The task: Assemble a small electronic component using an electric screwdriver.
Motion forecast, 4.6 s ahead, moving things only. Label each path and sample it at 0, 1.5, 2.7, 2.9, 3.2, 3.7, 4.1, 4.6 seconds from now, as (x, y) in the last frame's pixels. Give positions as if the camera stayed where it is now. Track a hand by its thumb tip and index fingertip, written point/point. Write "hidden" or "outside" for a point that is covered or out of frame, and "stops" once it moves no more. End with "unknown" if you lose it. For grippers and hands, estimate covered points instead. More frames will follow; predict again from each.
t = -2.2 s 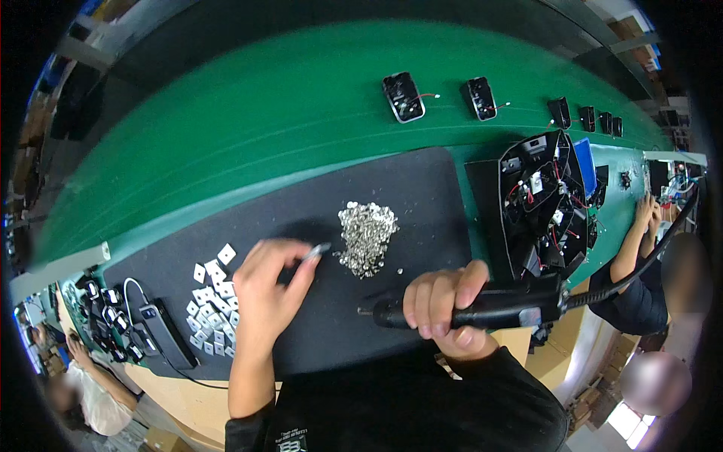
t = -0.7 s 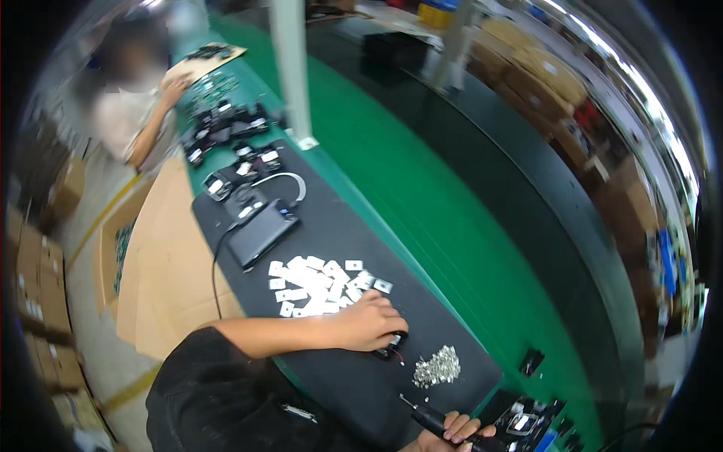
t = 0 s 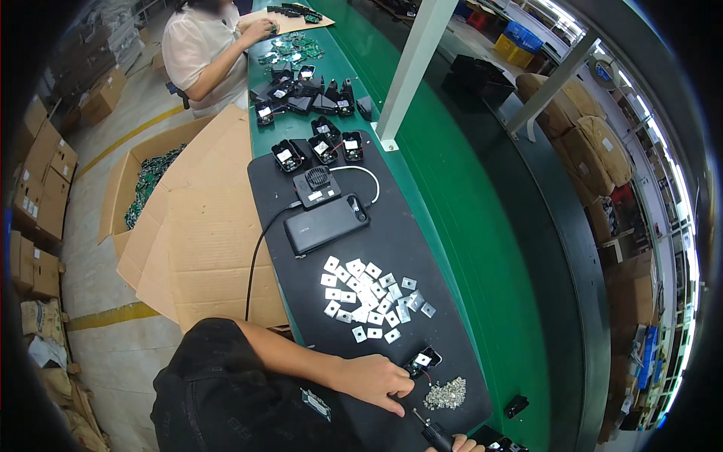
black electric screwdriver: (443, 442) (436, 442) (452, 446) (453, 449) (459, 451) outside outside (484, 425)
left hand: (398, 413)/(394, 394) (394, 416)/(391, 416) (390, 409)/(393, 414) (389, 408)/(394, 412) (382, 407)/(388, 409) (377, 403)/(382, 407) (382, 409)/(382, 412) (391, 379)/(436, 349)
right hand: outside outside outside/(485, 451) outside/(483, 451) outside/(480, 447) outside outside (487, 437)/(501, 426)

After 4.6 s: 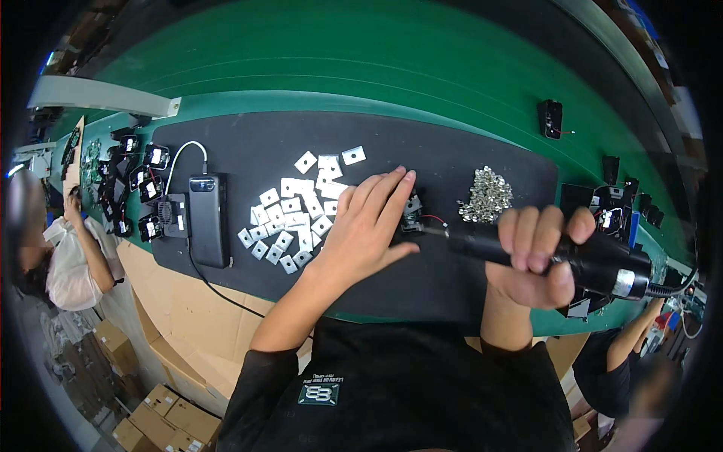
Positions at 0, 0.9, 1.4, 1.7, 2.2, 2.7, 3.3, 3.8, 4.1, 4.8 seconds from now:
black electric screwdriver: (548, 254) (513, 230) (567, 259) (515, 266) (510, 269) (525, 284) (544, 281) (553, 251) (558, 258) (536, 303)
black plastic housing with wires: (411, 216) (411, 208) (417, 213) (415, 202) (137, 183) (121, 201) hidden hidden hidden hidden
square metal plate with hole: (412, 206) (414, 203) (420, 205) (417, 192) (135, 179) hidden hidden hidden hidden hidden
square metal plate with hole: hidden hidden hidden hidden hidden hidden hidden (307, 178) (313, 174) (498, 124)
left hand: (414, 250)/(413, 182) (414, 237)/(419, 182) (427, 235)/(424, 178) (426, 231)/(422, 165) (160, 180)/(124, 176) (131, 188)/(114, 191) (303, 178)/(292, 172) (315, 179)/(304, 169) (315, 177)/(301, 174) (485, 130)/(479, 115)
right hand: (563, 277)/(577, 233) (480, 244)/(512, 217) (571, 285)/(599, 199) (496, 277)/(516, 230) (488, 277)/(511, 237) (498, 290)/(521, 250) (535, 309)/(556, 268) (554, 271)/(570, 233) (568, 289)/(585, 245) (506, 333)/(528, 296)

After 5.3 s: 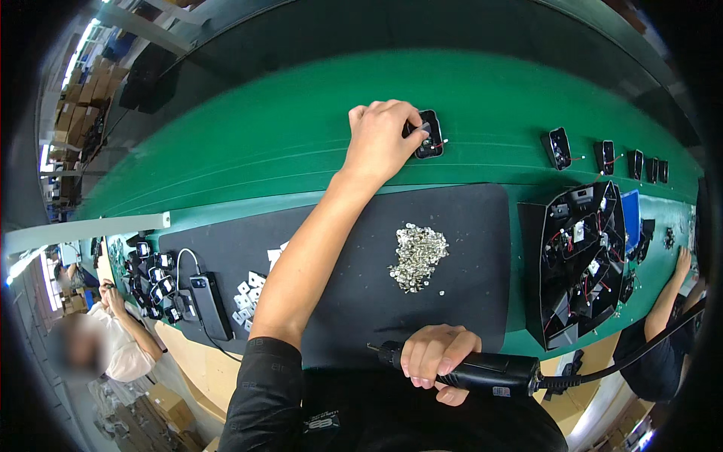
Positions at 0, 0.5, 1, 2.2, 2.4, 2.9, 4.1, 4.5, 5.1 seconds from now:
black electric screwdriver: (465, 367) (454, 365) (440, 328) (420, 359) (414, 361) (415, 350) (365, 303) (362, 312) (403, 322)
black plastic housing with wires: (426, 133) (358, 226) (349, 254) (334, 262) (334, 262) (334, 262) (348, 270) (347, 268) (348, 258)
square metal plate with hole: (425, 129) hidden hidden (333, 257) (333, 257) (333, 257) (345, 260) (278, 254) (201, 244)
left hand: (421, 137)/(415, 125) (361, 218)/(355, 203) (353, 248)/(342, 238) (355, 337)/(343, 317) (362, 335)/(355, 318) (362, 334)/(352, 316) (352, 286)/(337, 242) (354, 287)/(337, 243) (361, 281)/(331, 234)
right hand: (433, 398)/(443, 370) (454, 392)/(468, 349) (486, 345)/(483, 305) (436, 416)/(463, 368) (428, 418)/(454, 371) (434, 405)/(450, 352) (362, 333)/(383, 293) (347, 327)/(373, 299) (394, 347)/(419, 294)

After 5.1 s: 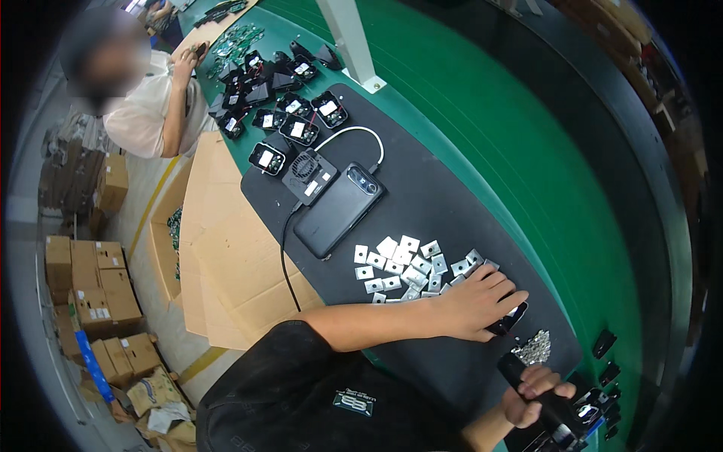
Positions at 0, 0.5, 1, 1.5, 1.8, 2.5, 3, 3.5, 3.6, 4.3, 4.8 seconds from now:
black electric screwdriver: (542, 398) (538, 391) (531, 396) (534, 406) (547, 401) (556, 407) (553, 417) (543, 435) stops
black plastic housing with wires: (507, 315) (385, 97) (355, 81) (361, 85) stops
square metal plate with hole: (436, 168) (384, 95) hidden hidden hidden hidden hidden hidden hidden hidden hidden
square metal plate with hole: hidden hidden hidden hidden hidden (434, 256) (497, 345) (472, 372) (472, 376) (482, 379) (484, 381)
left hand: (493, 335)/(525, 294) (401, 123)/(375, 77) (367, 93)/(333, 71) (436, 259)/(441, 235) (415, 265)/(435, 241) (430, 260)/(434, 252) (491, 348)/(498, 338) (468, 373)/(477, 367) (466, 375)/(477, 371) (473, 374)/(484, 372) (476, 377)/(480, 374)
right hand: (531, 410)/(559, 389) (520, 388)/(550, 372) (516, 398)/(547, 382) (511, 406)/(544, 391) (527, 412)/(561, 391) (547, 423)/(572, 406) (542, 434)/(564, 416) (524, 445)/(550, 437) (526, 447)/(550, 438) outside/(559, 441) unknown

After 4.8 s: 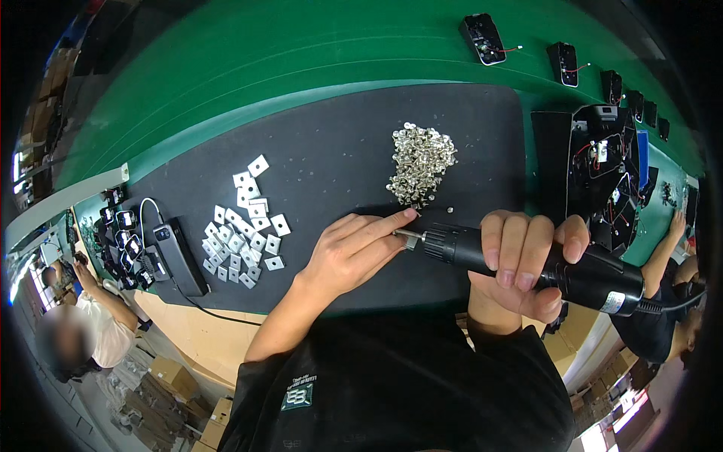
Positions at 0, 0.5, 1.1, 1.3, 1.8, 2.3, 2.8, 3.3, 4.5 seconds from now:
black electric screwdriver: (534, 265) (534, 260) (530, 262) (527, 255) (524, 279) (525, 280) (519, 280) (488, 278) (422, 214)
black plastic housing with wires: (483, 40) (483, 40) (483, 40) (483, 40) (483, 40) (483, 40) (422, 34) (312, 183) (327, 187)
square metal plate with hole: (410, 242) (410, 248) (407, 257) (399, 251) (379, 88) (451, 32) (415, 43) (340, 165) hidden
left hand: (398, 246)/(393, 243) (396, 248)/(391, 247) (390, 257)/(385, 257) (386, 252)/(386, 250) (384, 101)/(372, 90) (448, 37)/(445, 26) (406, 42)/(401, 25) (332, 167)/(327, 145) (359, 209)/(349, 146)

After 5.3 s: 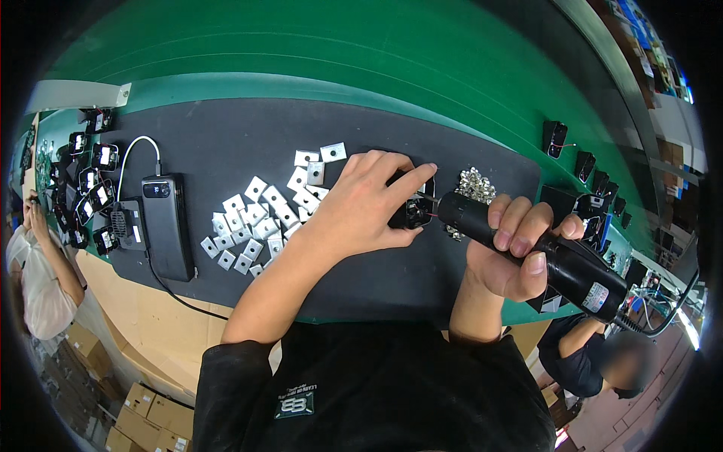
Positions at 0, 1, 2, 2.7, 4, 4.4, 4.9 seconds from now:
black electric screwdriver: (533, 249) (537, 235) (521, 257) (498, 264) (547, 256) (550, 257) (553, 273)
black plastic housing with wires: hidden (416, 199) (418, 189) (73, 183) hidden hidden hidden
square metal plate with hole: hidden (417, 190) hidden (76, 173) hidden hidden hidden
square metal plate with hole: hidden hidden hidden hidden (344, 224) (342, 222) (375, 244)
right hand: (535, 272)/(570, 227) (512, 232)/(546, 216) (497, 252)/(529, 214) (494, 266)/(519, 236) (563, 272)/(576, 231) (567, 274)/(579, 233) (581, 299)/(592, 254)

